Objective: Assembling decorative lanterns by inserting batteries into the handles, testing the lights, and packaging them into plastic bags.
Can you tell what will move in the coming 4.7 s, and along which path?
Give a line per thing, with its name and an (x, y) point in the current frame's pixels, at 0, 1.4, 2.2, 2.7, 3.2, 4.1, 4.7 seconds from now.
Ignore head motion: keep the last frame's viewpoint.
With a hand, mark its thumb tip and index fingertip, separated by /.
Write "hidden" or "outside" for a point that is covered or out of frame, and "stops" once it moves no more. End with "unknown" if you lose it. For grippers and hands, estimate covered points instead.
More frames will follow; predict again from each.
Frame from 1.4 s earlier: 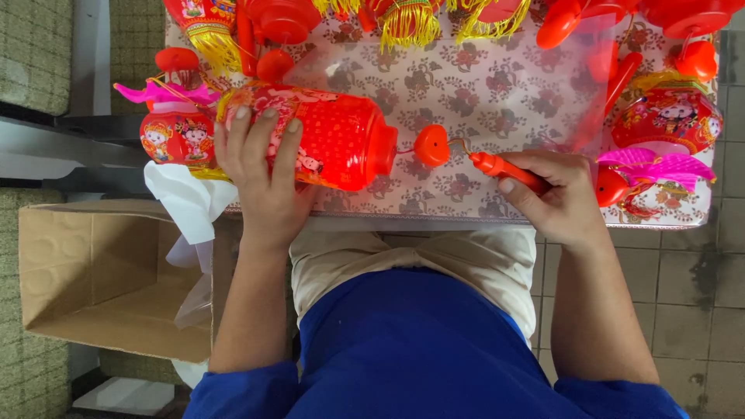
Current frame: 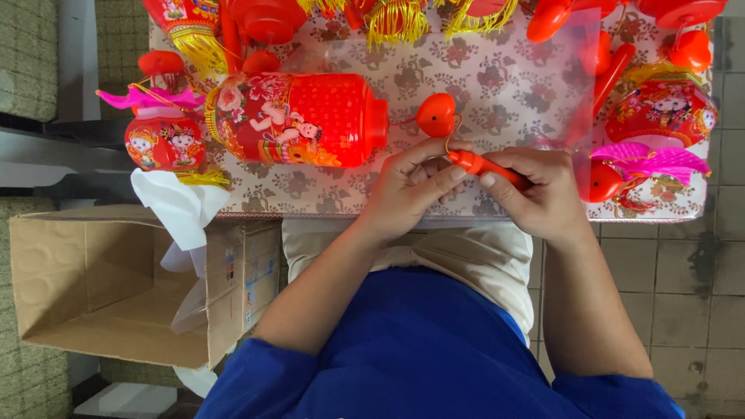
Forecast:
red stick handle: (495, 172) (485, 163) (489, 160) (491, 166) (487, 158) (490, 157) (477, 161)
small red handle cap: (462, 159) (445, 148) (442, 149) (441, 151) (444, 150) (451, 153) (450, 160)
left hand: (462, 173)/(465, 143) (453, 157)/(454, 132) (447, 157)/(450, 131) (446, 161)/(451, 136) (450, 159)/(453, 132) (452, 174)/(424, 176) (452, 167)/(454, 146)
right hand: (480, 171)/(475, 170) (485, 170)/(485, 135) (472, 166)/(487, 147) (469, 172)/(483, 150) (465, 161)/(472, 143) (476, 162)/(480, 143) (458, 167)/(469, 149)

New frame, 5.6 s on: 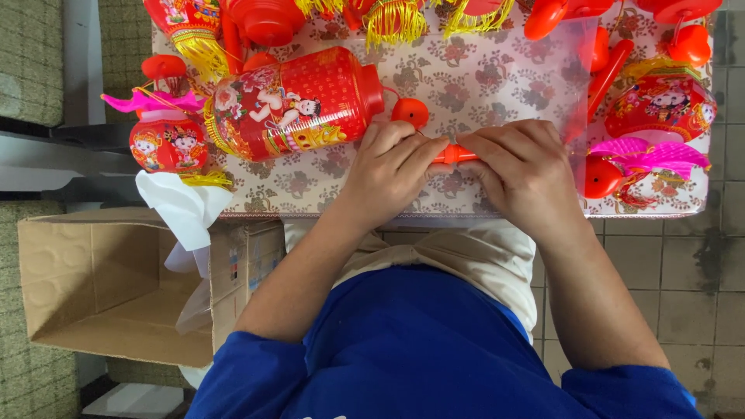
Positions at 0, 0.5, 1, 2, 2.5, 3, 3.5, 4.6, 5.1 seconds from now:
red stick handle: (468, 154) (496, 143) (475, 158) (513, 120) (482, 125) stops
blue and white battery: hidden (470, 140) (420, 166) (398, 156) (424, 142) (417, 149) (386, 193) (239, 189) (231, 189)
blue and white battery: hidden hidden hidden (432, 145) (442, 139) (449, 132) (401, 183) (240, 176) (236, 175)
left hand: (454, 165)/(450, 139) (436, 160)/(440, 125) (417, 139)/(458, 138) (427, 156)/(417, 137) (442, 151)/(433, 133) (442, 161)/(424, 141) (393, 183)/(393, 177) (248, 180)/(223, 165) (250, 183)/(211, 162)
right hand: (459, 155)/(463, 143) (482, 145)/(486, 131) (475, 168)/(476, 140) (508, 129)/(506, 73) (445, 149)/(450, 116) (445, 140)/(441, 123) (393, 187)/(388, 169) (452, 136)/(444, 130) (462, 135)/(456, 123)

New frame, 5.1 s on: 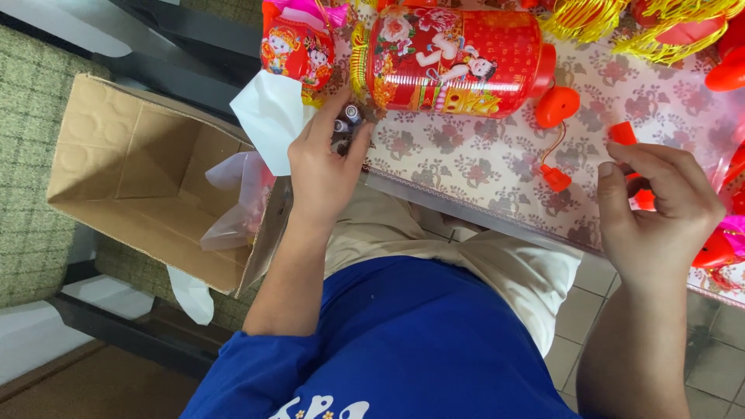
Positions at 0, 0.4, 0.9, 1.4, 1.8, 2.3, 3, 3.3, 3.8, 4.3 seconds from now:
red stick handle: (632, 165) (632, 165) (632, 165) (632, 165) (632, 165) (643, 160) (667, 191) (663, 192) (647, 203) (644, 200)
small red handle cap: (555, 178) (555, 178) (555, 178) (555, 178) (555, 178) (555, 178) (573, 173) stops
left hand: (368, 128)/(345, 92) (370, 128)/(342, 90) (360, 131)/(330, 84) (333, 124)/(323, 81) (336, 124)/(326, 84) (535, 194)/(562, 192) (577, 181)/(597, 160) (579, 182)/(598, 161) (575, 174)/(599, 158) (576, 171)/(597, 158)
right hand: (613, 161)/(615, 146) (628, 162)/(630, 150) (635, 162)/(639, 150) (635, 164)/(639, 153) (639, 163)/(640, 148) (636, 164)/(654, 140) (670, 200)/(689, 184) (655, 204)/(707, 186) (642, 206)/(674, 197) (629, 213)/(665, 182)

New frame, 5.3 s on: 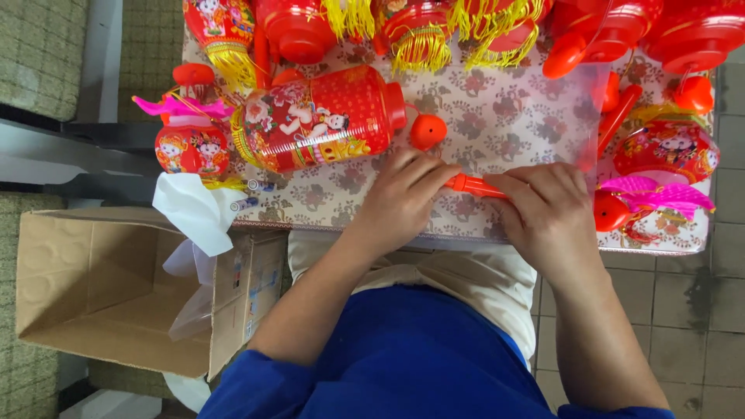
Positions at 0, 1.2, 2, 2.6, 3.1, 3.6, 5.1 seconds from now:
red stick handle: (495, 190) (484, 204) (473, 196) (452, 170) (462, 170) stops
small red handle cap: (456, 182) (456, 196) (442, 181) (413, 163) (419, 161) stops
clear plastic bag: (466, 149) (466, 149) (466, 149) (479, 186) (500, 188) (513, 191) (333, 336)
left hand: (453, 187)/(461, 170) (450, 195)/(464, 181) (425, 179)/(449, 168) (387, 178)/(422, 152) (436, 298)/(443, 207) (368, 265)/(395, 241) outside
right hand: (488, 192)/(491, 177) (471, 214)/(465, 194) (486, 263)/(505, 200) (603, 267)/(559, 240) (617, 219)/(578, 211) (652, 223)/(614, 203) (375, 348)/(364, 334)

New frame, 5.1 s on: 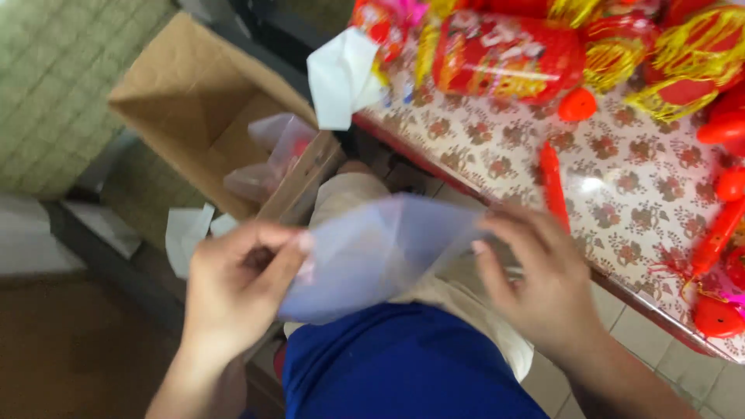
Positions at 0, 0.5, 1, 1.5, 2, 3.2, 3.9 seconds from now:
large red cylindrical lantern: (503, 56) (503, 56) (503, 56) (503, 56) (503, 56) hidden (545, 163)
red stick handle: (554, 189) (554, 189) (554, 189) (554, 189) (554, 189) (554, 189) (544, 238)
clear plastic bag: (378, 256) (349, 237) (402, 243) (415, 242) (423, 228) (412, 196) (449, 207)
left hand: (305, 240)/(309, 252) (361, 236)/(347, 261) (360, 212)/(353, 240) (400, 260)/(372, 284) (387, 314)/(373, 190) (376, 205)/(374, 176) (429, 207)/(428, 160)
right hand: (481, 242)/(481, 224) (353, 262)/(362, 233) (429, 219)/(429, 204) (411, 242)/(399, 235) (377, 209)/(381, 188) unknown

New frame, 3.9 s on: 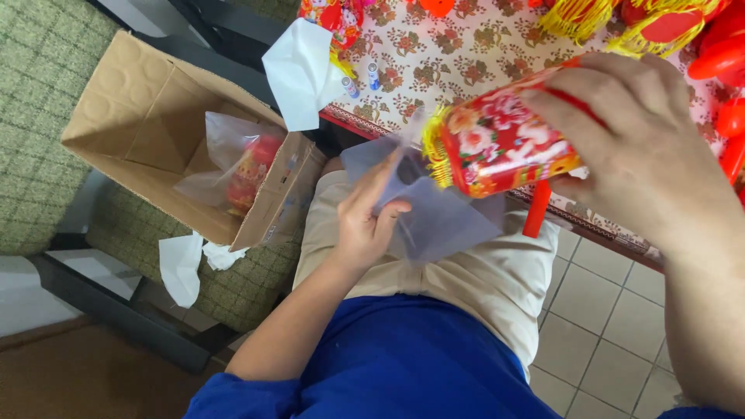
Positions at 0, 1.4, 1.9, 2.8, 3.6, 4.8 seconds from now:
large red cylindrical lantern: (524, 134) (518, 143) (524, 142) (436, 190) (338, 255) (531, 240)
red stick handle: (539, 207) (572, 177) (532, 183) hidden hidden hidden
clear plastic bag: (431, 198) (433, 177) (431, 177) (456, 231) (363, 240) (632, 213)
left hand: (408, 204)/(398, 153) (477, 214)/(455, 137) (489, 214)/(453, 142) (459, 241)/(387, 168) (366, 268)/(267, 214) (424, 133)/(435, 126)
right hand: (551, 185)/(536, 92) (609, 157)/(599, 165) (540, 186)/(515, 183) (498, 208)/(510, 162) (441, 244)/(403, 264) (639, 264)/(736, 189)

